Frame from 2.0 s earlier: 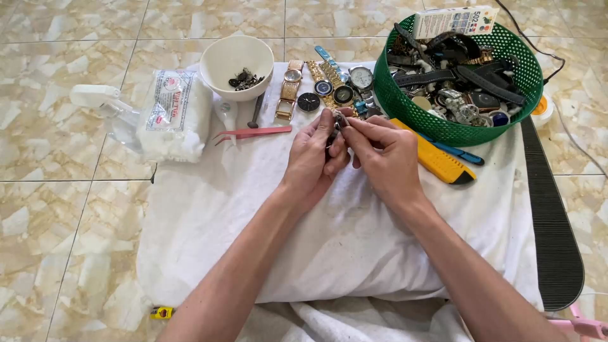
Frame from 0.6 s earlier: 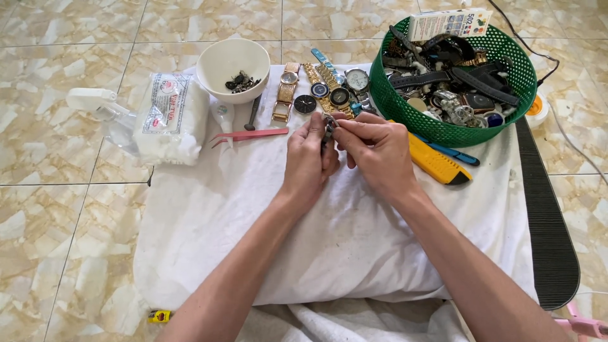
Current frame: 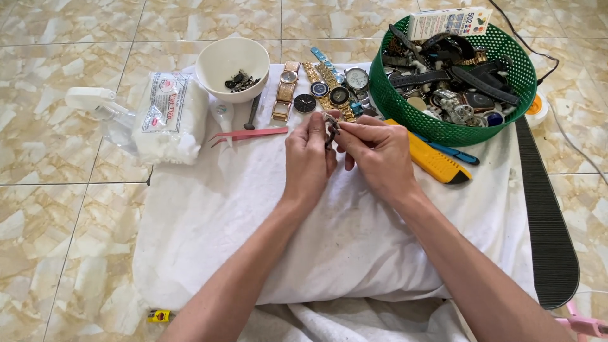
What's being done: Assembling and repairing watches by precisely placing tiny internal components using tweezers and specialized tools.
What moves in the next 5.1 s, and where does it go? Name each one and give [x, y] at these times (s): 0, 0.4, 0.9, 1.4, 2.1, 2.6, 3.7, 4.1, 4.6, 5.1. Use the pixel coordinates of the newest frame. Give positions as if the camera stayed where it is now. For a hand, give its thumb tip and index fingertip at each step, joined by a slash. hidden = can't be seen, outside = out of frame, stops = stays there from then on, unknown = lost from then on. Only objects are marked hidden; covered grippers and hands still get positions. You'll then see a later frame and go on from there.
thin metal tweezers: [348, 123] [350, 134] [349, 136] [348, 135] [354, 152] [355, 155] [360, 169] [368, 155] [355, 122] [345, 122]
left hand: [317, 112]/[339, 113] [320, 114]/[346, 120] [319, 116]/[344, 120] [318, 115]/[346, 118] [315, 111]/[337, 110] [307, 111]/[333, 109] [323, 112]/[339, 120] [322, 108]/[331, 118] [318, 103]/[334, 127] [316, 106]/[339, 130]
right hand: [337, 135]/[332, 120] [335, 134]/[332, 120] [333, 136]/[330, 121] [335, 136]/[332, 122] [345, 129]/[341, 120] [345, 127]/[340, 122] [345, 132]/[339, 140] [362, 121]/[352, 128] [349, 129]/[353, 117] [348, 119]/[337, 136]

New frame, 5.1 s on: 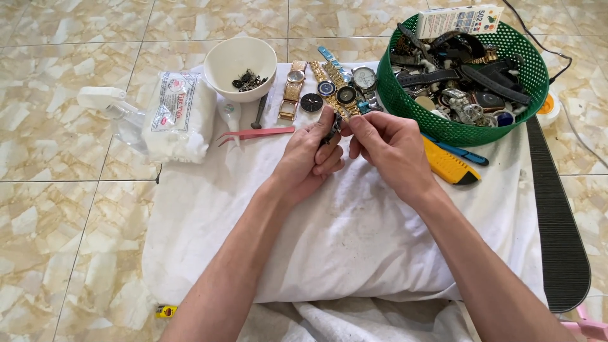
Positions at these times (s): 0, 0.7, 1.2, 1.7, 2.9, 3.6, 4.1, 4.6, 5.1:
thin metal tweezers: [350, 121] [347, 123] [348, 122] [348, 122] [349, 118] [353, 121] [361, 123] [364, 124] [366, 125]
left hand: [321, 104]/[344, 128] [320, 109]/[344, 128] [323, 109]/[348, 126] [322, 108]/[345, 130] [363, 126]/[351, 102] [368, 133]/[349, 100] [368, 134]/[348, 102] [370, 131]/[350, 103] [373, 135]/[353, 107]
right hand: [353, 117]/[342, 134] [350, 121]/[347, 135] [352, 119]/[349, 144] [355, 115]/[349, 142] [360, 121]/[347, 121] [364, 129]/[350, 123] [361, 128]/[351, 121] stops

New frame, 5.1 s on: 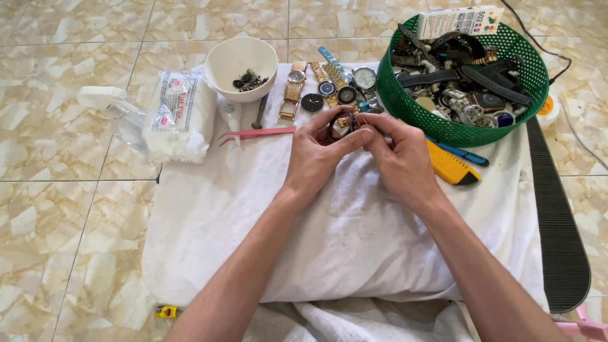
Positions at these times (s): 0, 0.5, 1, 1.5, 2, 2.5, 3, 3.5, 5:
thin metal tweezers: [367, 126] [369, 128] [371, 130] [375, 134] [377, 136] [375, 133] [376, 135] [374, 132] [378, 136]

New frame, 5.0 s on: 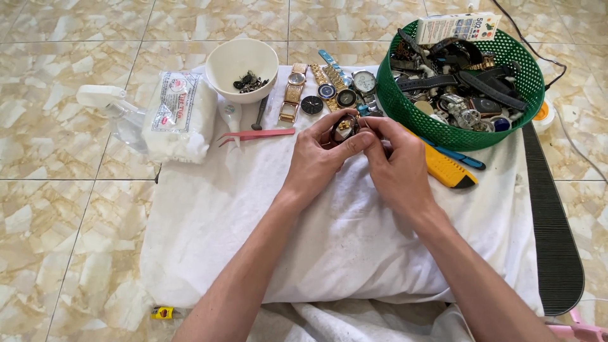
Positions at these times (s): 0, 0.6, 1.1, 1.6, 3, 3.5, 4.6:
thin metal tweezers: [377, 137] [378, 139] [378, 139] [378, 138] [378, 138] [374, 135] [366, 127]
left hand: [375, 138]/[358, 111] [375, 138]/[360, 112] [375, 145]/[357, 112] [376, 143]/[359, 108] [371, 142]/[356, 115] [367, 131]/[355, 115] [363, 133]/[355, 117]
right hand: [366, 133]/[356, 121] [369, 133]/[357, 120] [369, 138]/[358, 128] [370, 135]/[359, 123] [368, 136]/[356, 112] [361, 132]/[352, 112] [361, 125]/[347, 112]

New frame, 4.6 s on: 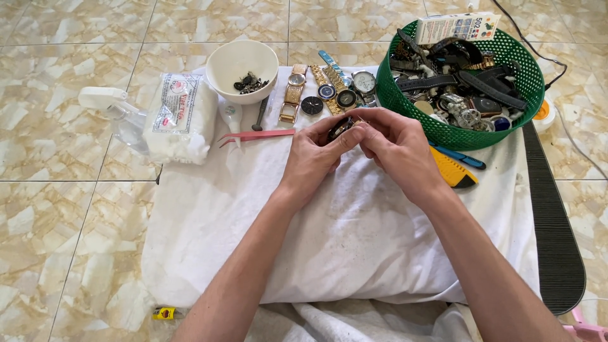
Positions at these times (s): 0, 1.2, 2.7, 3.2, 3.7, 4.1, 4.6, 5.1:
dark round watch case: [341, 129] [338, 126] [339, 126] [340, 128] [339, 126] [327, 126] [321, 132] [323, 119]
left hand: [363, 131]/[355, 116] [355, 123]/[353, 120] [355, 123]/[353, 119] [365, 132]/[353, 109] [366, 136]/[350, 106] [352, 132]/[338, 99] [323, 106]/[331, 104] [335, 126]/[323, 89]
right hand: [361, 124]/[347, 111] [356, 124]/[344, 111] [356, 126]/[346, 112] [359, 120]/[348, 109] [360, 120]/[352, 107] [363, 132]/[361, 116] [359, 134]/[358, 121] [358, 137]/[354, 123]

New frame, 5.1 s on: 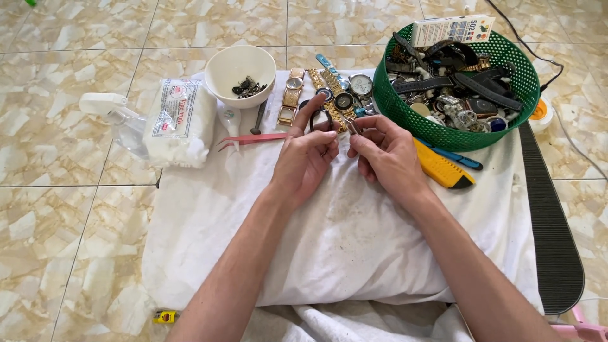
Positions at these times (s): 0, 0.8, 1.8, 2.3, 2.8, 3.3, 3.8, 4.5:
thin metal tweezers: [353, 128] [354, 131] [354, 134] [360, 137] [359, 138] [368, 143] stops
left hand: [333, 129]/[320, 92] [339, 134]/[328, 97] [338, 137]/[328, 98] [337, 144]/[329, 103] [336, 148]/[338, 105] [336, 148]/[336, 109] [339, 147]/[335, 108] [333, 142]/[326, 105]
right hand: [356, 139]/[352, 126] [354, 138]/[350, 128] [351, 140]/[347, 134] [358, 144]/[352, 138] [364, 148]/[355, 142] [357, 143]/[352, 135] [360, 145]/[351, 139] [363, 141]/[355, 133]

